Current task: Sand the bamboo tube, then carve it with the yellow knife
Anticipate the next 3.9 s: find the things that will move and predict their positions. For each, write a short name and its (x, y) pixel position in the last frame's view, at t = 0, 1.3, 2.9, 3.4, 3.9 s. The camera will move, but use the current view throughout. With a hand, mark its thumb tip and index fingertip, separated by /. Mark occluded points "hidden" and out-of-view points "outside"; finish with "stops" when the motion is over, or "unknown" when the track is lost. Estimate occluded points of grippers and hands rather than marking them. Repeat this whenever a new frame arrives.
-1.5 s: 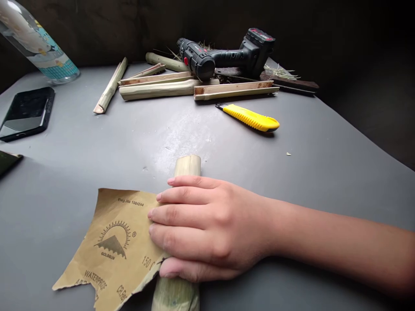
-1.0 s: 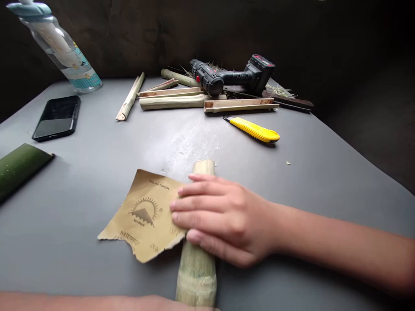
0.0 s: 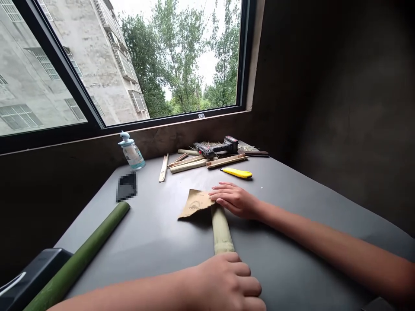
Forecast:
torn brown sandpaper sheet: (202, 203) (230, 180) (241, 209) stops
pale peeled bamboo tube: (222, 238) (202, 243) (197, 236) stops
black smartphone: (127, 186) (127, 186) (126, 176) (133, 159) (131, 156)
left hand: (259, 307)/(248, 306) (214, 277)/(204, 244) (129, 169)/(122, 170) (132, 157)/(125, 157) (133, 157)/(124, 156)
right hand: (218, 201)/(210, 201) (238, 171)/(238, 167) (236, 176)/(232, 182) stops

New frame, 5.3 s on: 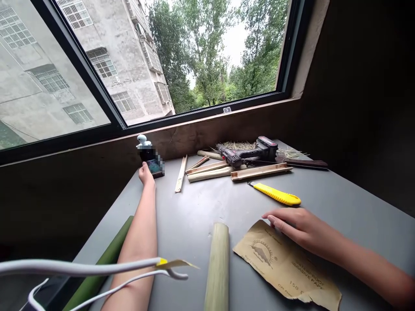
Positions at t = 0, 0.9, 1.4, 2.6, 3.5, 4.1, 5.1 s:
torn brown sandpaper sheet: (285, 266) (268, 264) (268, 233) (222, 223) (224, 251) (223, 227) (220, 249)
pale peeled bamboo tube: (218, 276) (218, 276) (218, 276) (227, 273) (225, 280) (226, 269) hidden
left hand: (147, 162)/(145, 163) (146, 162)/(145, 163) (137, 155)/(135, 154) outside outside outside unknown
right hand: (270, 218)/(262, 223) (261, 283)/(242, 232) (268, 251)/(252, 240) (231, 261)/(212, 254) (229, 272)/(211, 268) (229, 260)/(210, 256) (229, 280)/(211, 278)

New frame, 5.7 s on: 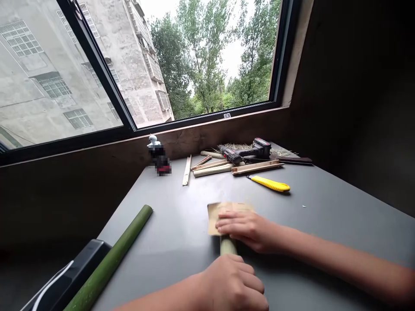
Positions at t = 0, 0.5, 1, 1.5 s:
torn brown sandpaper sheet: (227, 216) (228, 223) (227, 227) (228, 221)

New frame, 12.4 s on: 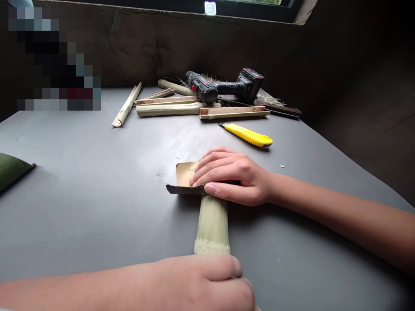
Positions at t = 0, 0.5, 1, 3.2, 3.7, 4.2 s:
torn brown sandpaper sheet: (195, 176) (206, 150) (178, 180) (192, 173) (177, 236) (190, 180)
pale peeled bamboo tube: hidden (213, 272) (113, 232) hidden hidden (192, 233)
right hand: (206, 188)/(198, 192) (234, 158)/(233, 182) (202, 216)/(179, 194) (197, 227)/(177, 217) (192, 271)/(169, 247) (196, 220)/(175, 206)

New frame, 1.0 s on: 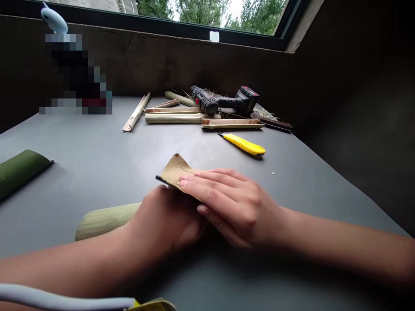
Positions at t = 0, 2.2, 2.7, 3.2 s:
torn brown sandpaper sheet: (185, 177) (196, 173) (181, 225) (193, 180)
pale peeled bamboo tube: (126, 220) hidden hidden (192, 228)
right hand: (204, 206)/(185, 189) (198, 218)/(181, 211) (193, 252)/(174, 235) (198, 213)/(179, 202)

